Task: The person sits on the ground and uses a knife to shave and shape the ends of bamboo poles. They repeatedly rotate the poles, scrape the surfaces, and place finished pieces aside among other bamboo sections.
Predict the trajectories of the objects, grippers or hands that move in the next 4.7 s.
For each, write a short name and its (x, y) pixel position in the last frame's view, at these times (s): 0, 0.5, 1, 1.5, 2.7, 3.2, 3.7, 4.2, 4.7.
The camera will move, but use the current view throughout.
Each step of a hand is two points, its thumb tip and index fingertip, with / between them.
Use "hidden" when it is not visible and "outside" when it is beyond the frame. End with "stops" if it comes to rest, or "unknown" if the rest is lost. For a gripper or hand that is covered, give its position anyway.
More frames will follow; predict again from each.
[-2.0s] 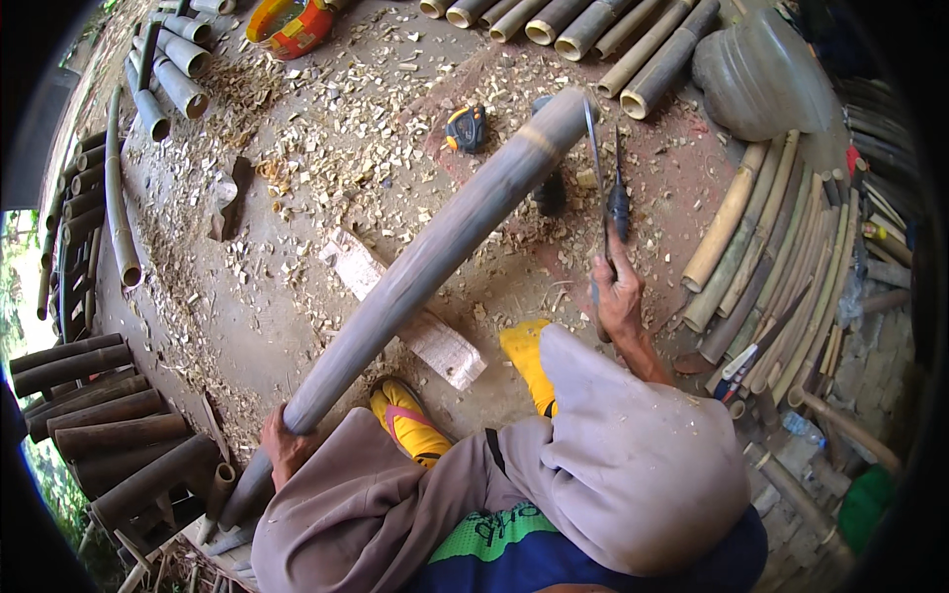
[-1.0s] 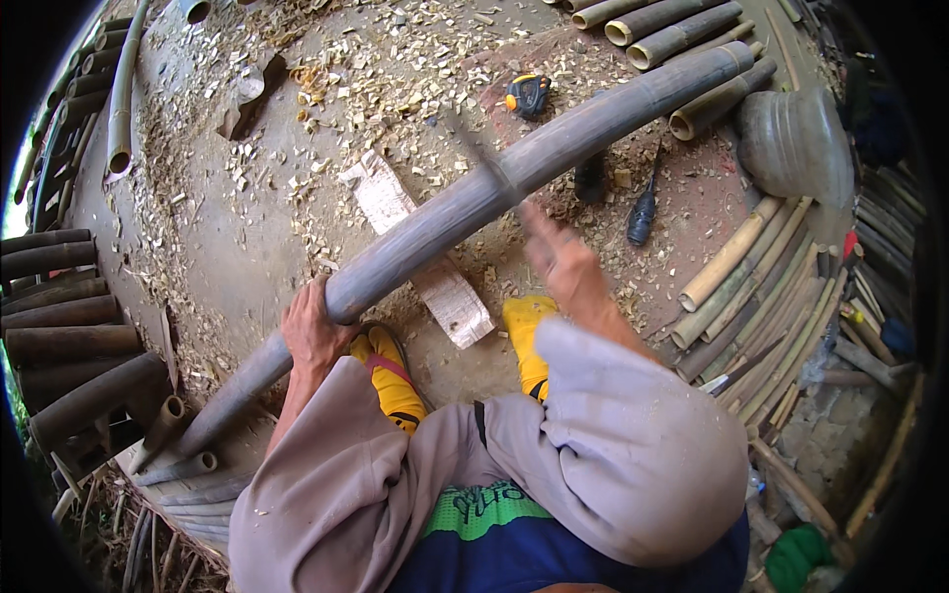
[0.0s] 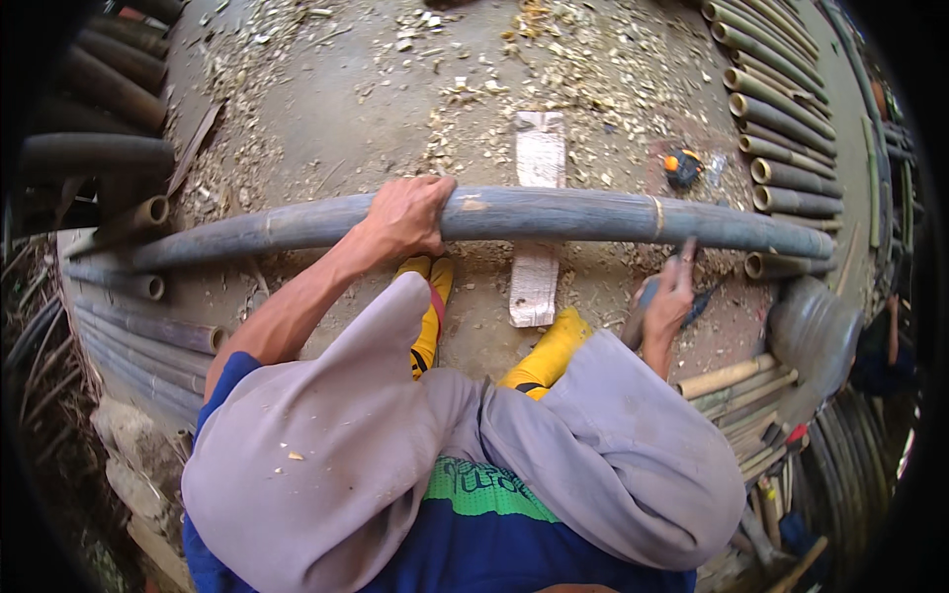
long grey bamboo pole: (452, 213) (442, 214) (438, 219) (494, 212) (526, 211) (465, 216) (491, 213) (515, 207) (514, 210)
long steel knife: (688, 252) (687, 250) (619, 223) (638, 245) (647, 239) (713, 243) (623, 224) (636, 224) (701, 251)
left hand: (434, 239)/(441, 195) (447, 236)/(456, 194) (455, 237)/(463, 193) (438, 242)/(452, 194) stops
right hand: (653, 265)/(674, 240) (674, 265)/(690, 246) (646, 271)/(666, 241) (617, 274)/(637, 243) (636, 280)/(661, 255) (669, 272)/(690, 252) (632, 278)/(657, 248) (632, 280)/(659, 252) (644, 270)/(670, 244)

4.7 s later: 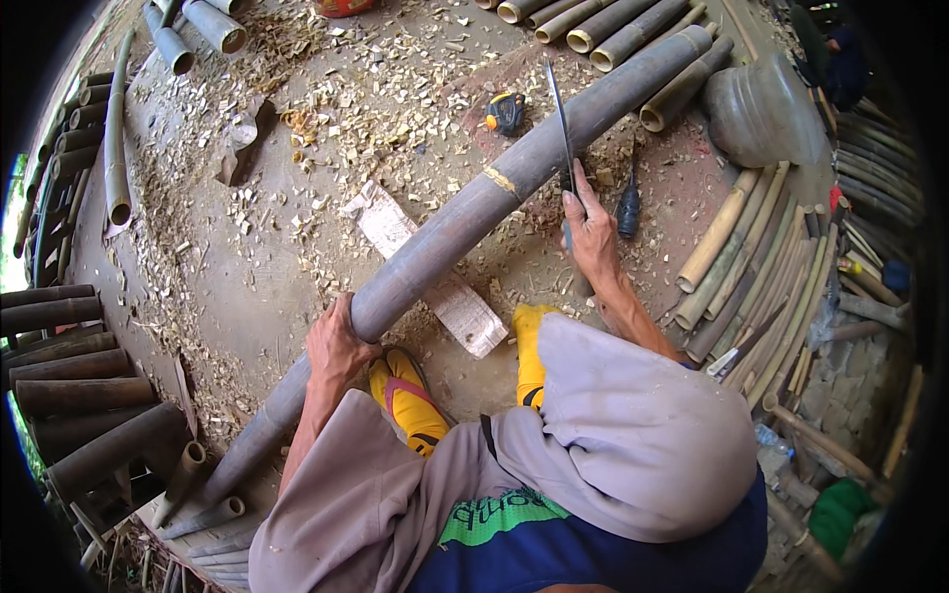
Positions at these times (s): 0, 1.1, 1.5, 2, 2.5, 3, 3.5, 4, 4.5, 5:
long grey bamboo pole: (408, 276) (404, 275) (405, 274) (408, 269) (408, 270) (451, 231) (457, 218) (458, 224) (449, 227) (424, 263)
long steel knife: (571, 166) (505, 209) (505, 195) (514, 181) (512, 192) (632, 170) (463, 227) (443, 259) (530, 160) (506, 222)
left hand: (371, 345)/(352, 305) (371, 350)/(357, 306) (370, 352)/(364, 307) (368, 349)/(367, 305) (364, 347)/(363, 304) (313, 416)/(285, 381) (394, 327)/(371, 268) (327, 387)/(305, 348) (331, 384)/(309, 349) (342, 377)/(321, 343)
right hand: (537, 230)/(542, 187) (531, 244)/(537, 200) (514, 261)/(515, 216) (526, 246)/(527, 203) (528, 253)/(529, 208) (628, 219)/(638, 191) (500, 287)/(493, 240) (496, 297)/(486, 255) (529, 221)/(527, 181) (527, 246)/(520, 207)

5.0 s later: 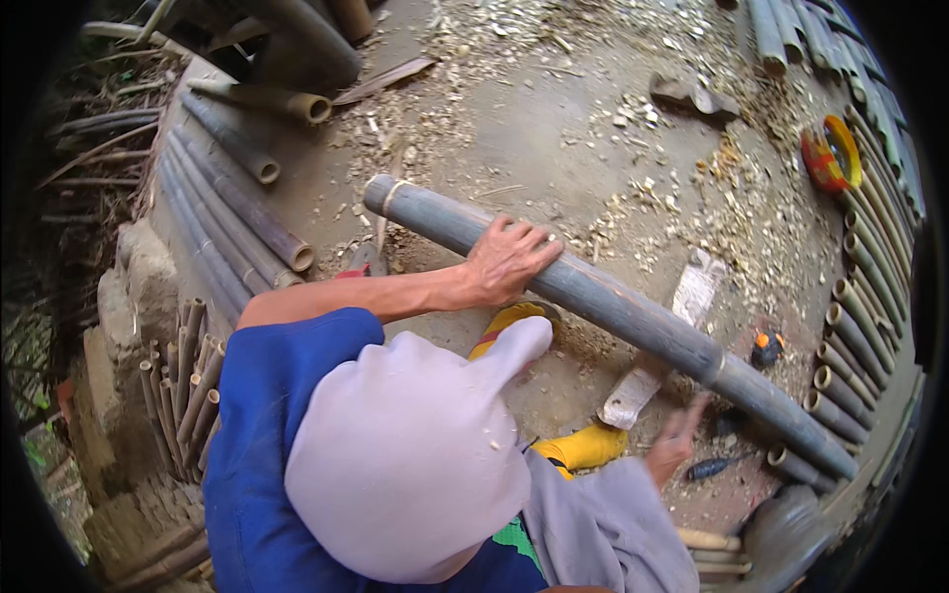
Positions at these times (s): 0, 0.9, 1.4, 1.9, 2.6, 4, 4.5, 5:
long grey bamboo pole: (667, 337) (689, 346) (689, 341) (689, 348) (697, 346) stops
long steel knife: (704, 388) (704, 376) (666, 351) (632, 348) (679, 359) (741, 404) (671, 352) (719, 387)
left hand: (518, 274)/(551, 245) (508, 280)/(540, 244) (508, 276)/(539, 247) (537, 297)/(578, 256) (545, 299)/(582, 264) (551, 303)/(583, 266) (558, 307)/(586, 276) (564, 309)/(598, 273)
right hand: (689, 412)/(718, 397) (669, 408)/(707, 392) (660, 404)/(694, 386) (605, 402)/(642, 380) (654, 402)/(693, 384) (704, 405)/(730, 398) (667, 403)/(703, 389) (684, 400)/(717, 389)

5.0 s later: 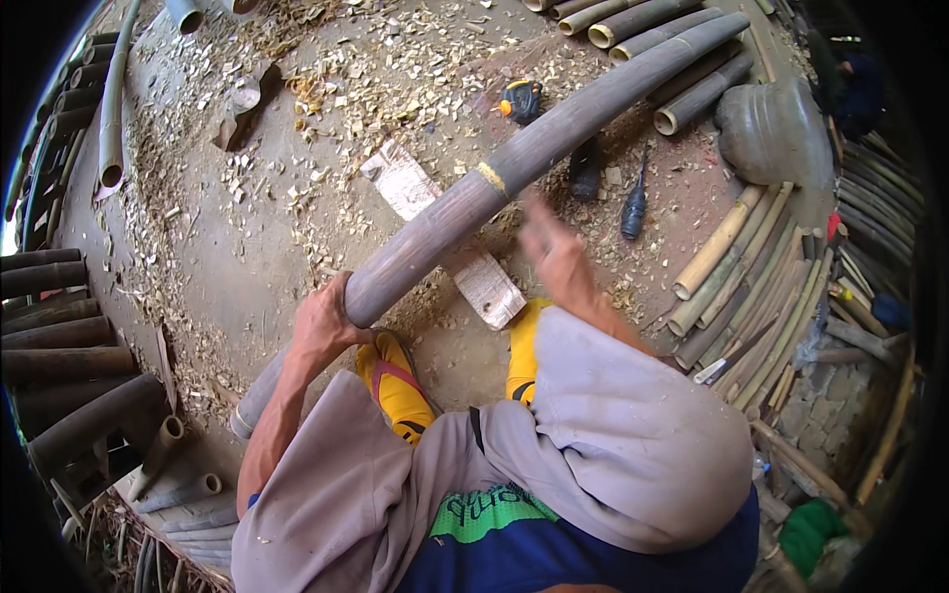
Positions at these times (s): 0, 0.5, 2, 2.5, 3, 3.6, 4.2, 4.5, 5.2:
long grey bamboo pole: (482, 190) (483, 191) (487, 183) (480, 186) (488, 189) (479, 194) (479, 192) (486, 194) (484, 210)
long steel knife: (525, 190) (547, 179) (558, 196) (566, 189) (570, 173) (551, 176) (542, 180) (562, 201) (677, 240)
left hand: (369, 332)/(353, 283) (365, 333)/(355, 280) (367, 331)/(359, 277) (345, 337)/(322, 292) (338, 331)/(319, 291) (335, 336)/(317, 297) (331, 336)/(314, 296) (332, 349)/(310, 305) (280, 432)/(256, 407)
right hand: (521, 237)/(525, 195) (525, 238)/(528, 199) (534, 246)/(555, 220) (567, 216)/(568, 225) (559, 195)/(553, 203) (556, 198)/(551, 211) (534, 214)/(530, 229) (564, 250)/(556, 257) (647, 228)/(628, 224)

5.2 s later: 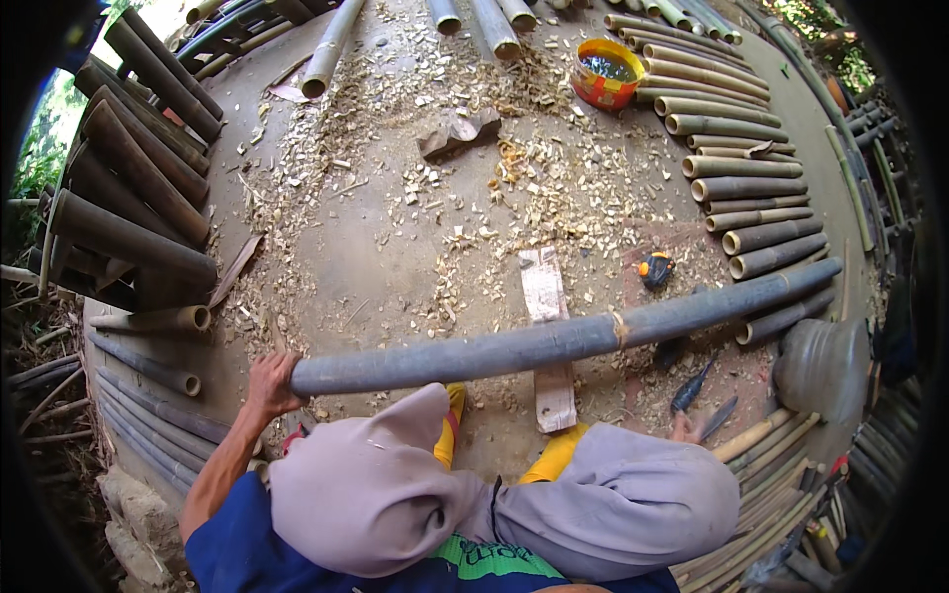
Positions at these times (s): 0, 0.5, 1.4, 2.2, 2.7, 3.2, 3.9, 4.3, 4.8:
long grey bamboo pole: (586, 337) (578, 370) (667, 222) (762, 134) (723, 81) (669, 159) (489, 127) (431, 63) (369, 14)
long steel knife: (712, 427) (682, 404) stops
left hand: (302, 395)/(300, 361) (303, 439)/(292, 409) (354, 266)/(318, 240) outside/(746, 529) unknown
right hand: (691, 412)/(677, 403) (658, 351)/(646, 333) unknown

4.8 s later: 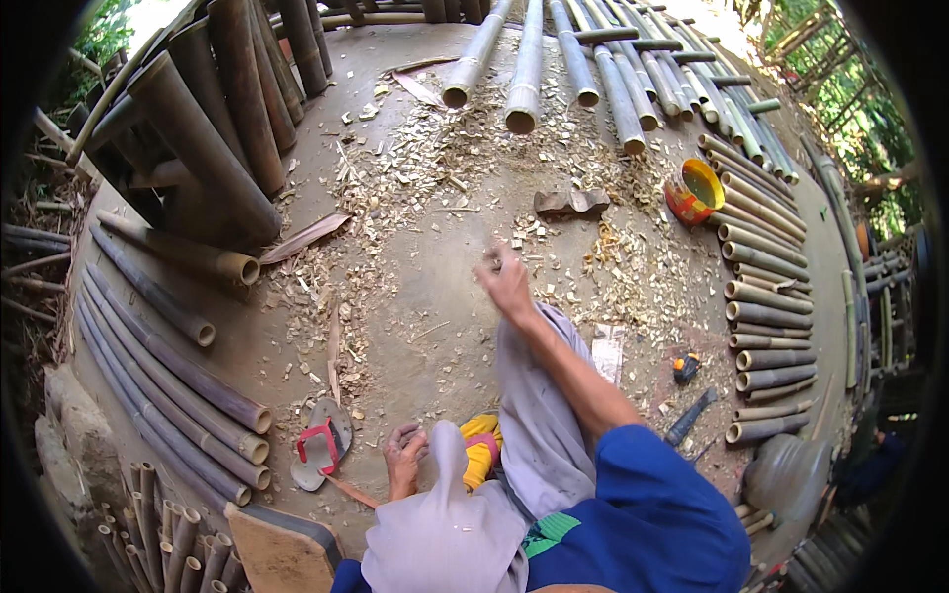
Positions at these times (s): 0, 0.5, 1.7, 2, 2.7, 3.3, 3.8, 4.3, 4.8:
left hand: (423, 432)/(416, 423) (365, 403)/(349, 396) (272, 374)/(277, 382) (267, 376)/(273, 386) (242, 393)/(251, 397) (295, 408)/(290, 414) stops
right hand: (483, 264)/(498, 238) (472, 301)/(471, 289) (470, 301)/(470, 289) (466, 299)/(467, 289) (468, 299)/(468, 288) (465, 306)/(465, 295) stops

